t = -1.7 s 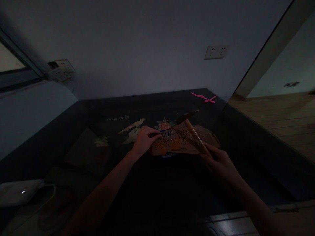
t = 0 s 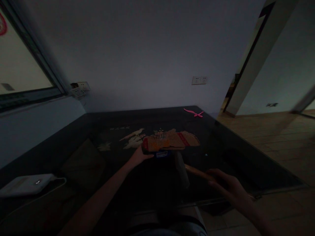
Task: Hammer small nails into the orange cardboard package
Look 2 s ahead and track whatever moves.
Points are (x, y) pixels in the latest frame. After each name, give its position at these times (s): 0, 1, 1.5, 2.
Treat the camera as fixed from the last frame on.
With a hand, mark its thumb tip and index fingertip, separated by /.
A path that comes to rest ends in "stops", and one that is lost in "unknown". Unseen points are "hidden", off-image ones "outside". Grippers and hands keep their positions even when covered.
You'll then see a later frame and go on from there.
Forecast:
wooden-handled hammer: (198, 173) (185, 161) (182, 156) (184, 156)
orange cardboard package with nails: (170, 142) (189, 130) (194, 128) (194, 127)
left hand: (153, 155)/(150, 142) (177, 141)/(173, 131) (181, 138)/(177, 128) (172, 137)/(169, 128)
right hand: (208, 180)/(205, 174) (194, 163)/(192, 159) (191, 158)/(190, 155) (192, 158)/(190, 155)

